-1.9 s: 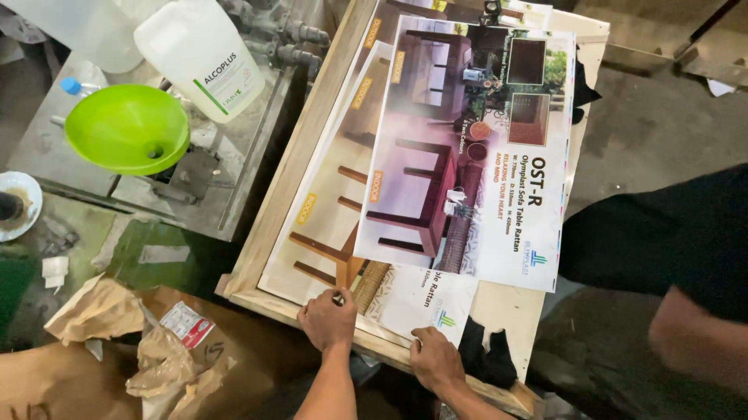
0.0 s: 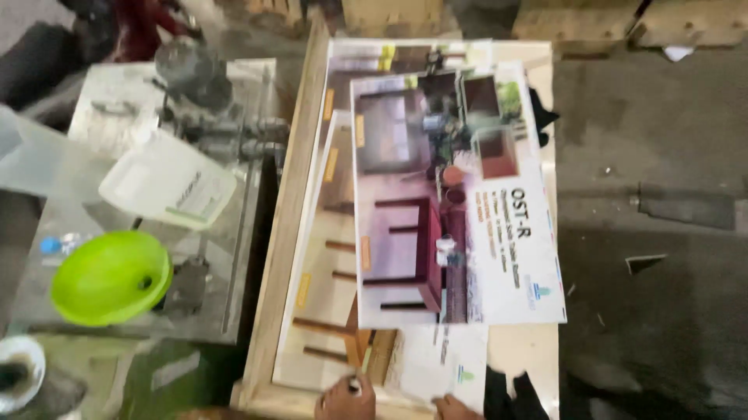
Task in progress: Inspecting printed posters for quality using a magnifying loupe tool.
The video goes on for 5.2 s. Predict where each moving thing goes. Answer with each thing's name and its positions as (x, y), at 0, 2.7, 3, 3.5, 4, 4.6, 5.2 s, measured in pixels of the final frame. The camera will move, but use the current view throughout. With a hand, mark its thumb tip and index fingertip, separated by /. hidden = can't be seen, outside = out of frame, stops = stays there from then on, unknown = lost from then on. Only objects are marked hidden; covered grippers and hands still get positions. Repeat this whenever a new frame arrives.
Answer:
purple-toned OST-R furniture poster: (450, 198) (450, 198) (450, 198) (463, 119) (423, 189) (411, 208) (420, 201)
black folding magnifying loupe: (435, 58) (435, 58) (435, 58) (435, 58) (435, 58) (435, 58) (419, 62)
left hand: (356, 369)/(352, 374) (534, 121)/(526, 119) (478, 205)/(468, 207) (487, 232)/(476, 242) (497, 286)/(487, 299) (508, 238)/(502, 241) (508, 106)/(508, 105)

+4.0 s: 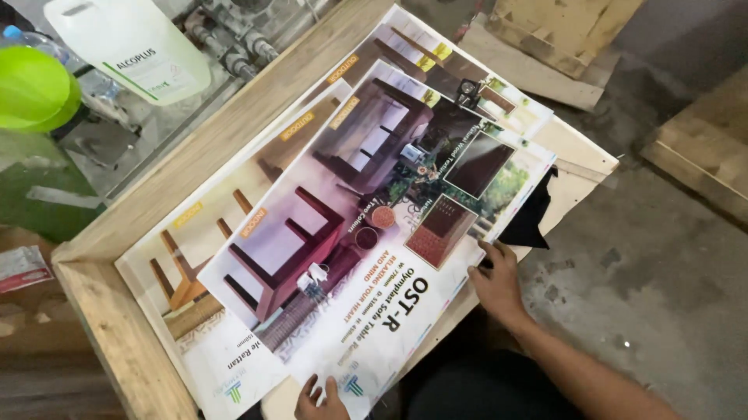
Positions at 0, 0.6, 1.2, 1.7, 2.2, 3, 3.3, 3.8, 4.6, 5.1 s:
purple-toned OST-R furniture poster: (380, 233) (347, 239) (359, 239) (347, 223) (340, 243) (364, 254) (403, 257) (460, 254) (467, 241) (465, 242)
black folding magnifying loupe: (470, 93) (470, 93) (482, 100) (536, 106) (578, 128) (649, 130) outside outside outside outside
left hand: (334, 378)/(318, 377) (385, 353)/(384, 347) (502, 243)/(514, 239) (485, 220)/(491, 215) (466, 207)/(464, 207) (475, 253)/(459, 247) (528, 273)/(510, 267) (602, 282)/(529, 278) (595, 291)/(523, 287) (598, 290)/(524, 287)
right hand: (473, 264)/(483, 238) (480, 218)/(476, 200) (466, 132)/(473, 103) (514, 129)/(514, 115) (550, 151)/(537, 145) (570, 166)/(578, 104) (624, 215)/(617, 180) (717, 200)/(710, 161) (712, 196)/(718, 172) (710, 207)/(717, 178)

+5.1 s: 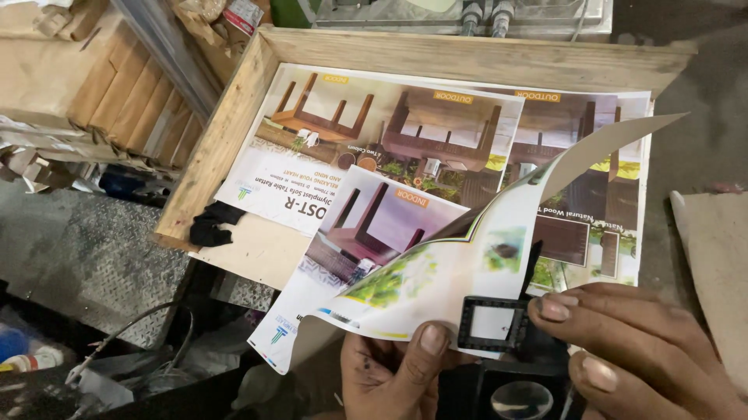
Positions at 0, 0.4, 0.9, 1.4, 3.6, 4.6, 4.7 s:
purple-toned OST-R furniture poster: (438, 245) (441, 246) (438, 245) (436, 243) (426, 264) (430, 255) (431, 253)
black folding magnifying loupe: (512, 362) (513, 361) (513, 357) (512, 357) hidden (500, 324) (500, 324)
left hand: (431, 325)/(410, 282) (432, 327)/(413, 282) (431, 327)/(402, 288) (432, 325)/(402, 286) (472, 298)/(460, 261) (452, 304)/(439, 271) (453, 304)/(439, 272)

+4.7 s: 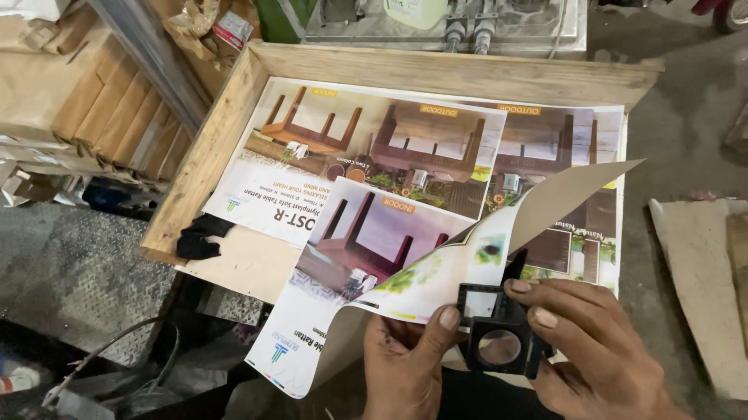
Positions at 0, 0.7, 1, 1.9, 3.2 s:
right hand: (543, 345)/(542, 304) (541, 354)/(540, 312) (539, 355)/(540, 314) (531, 349)/(539, 305) (521, 348)/(544, 308)

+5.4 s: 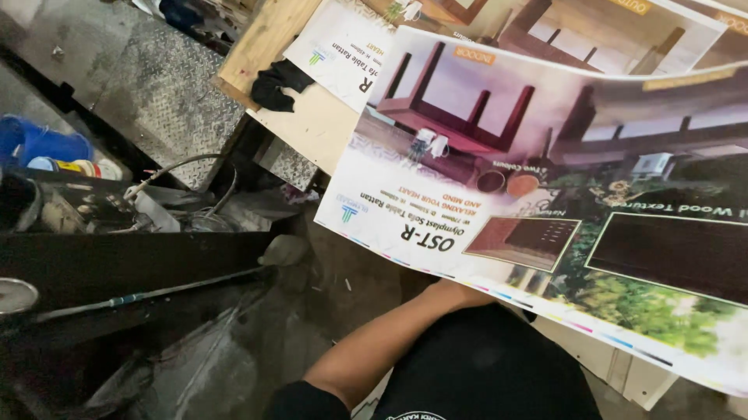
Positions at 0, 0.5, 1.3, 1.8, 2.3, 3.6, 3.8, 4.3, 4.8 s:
purple-toned OST-R furniture poster: (543, 192) (548, 180) (553, 164) (605, 174) (619, 156) (619, 187) (618, 190) (519, 165) (506, 180)
black folding magnifying loupe: hidden hidden outside outside (544, 222) (452, 327) (455, 322) outside outside
left hand: (519, 281)/(525, 266) (417, 259)/(417, 250) (370, 202)/(372, 193) (427, 182)/(424, 168) (458, 202)/(458, 187) (476, 318)/(475, 248) (486, 317)/(483, 263) (319, 214)/(309, 198) (358, 249)/(352, 241)

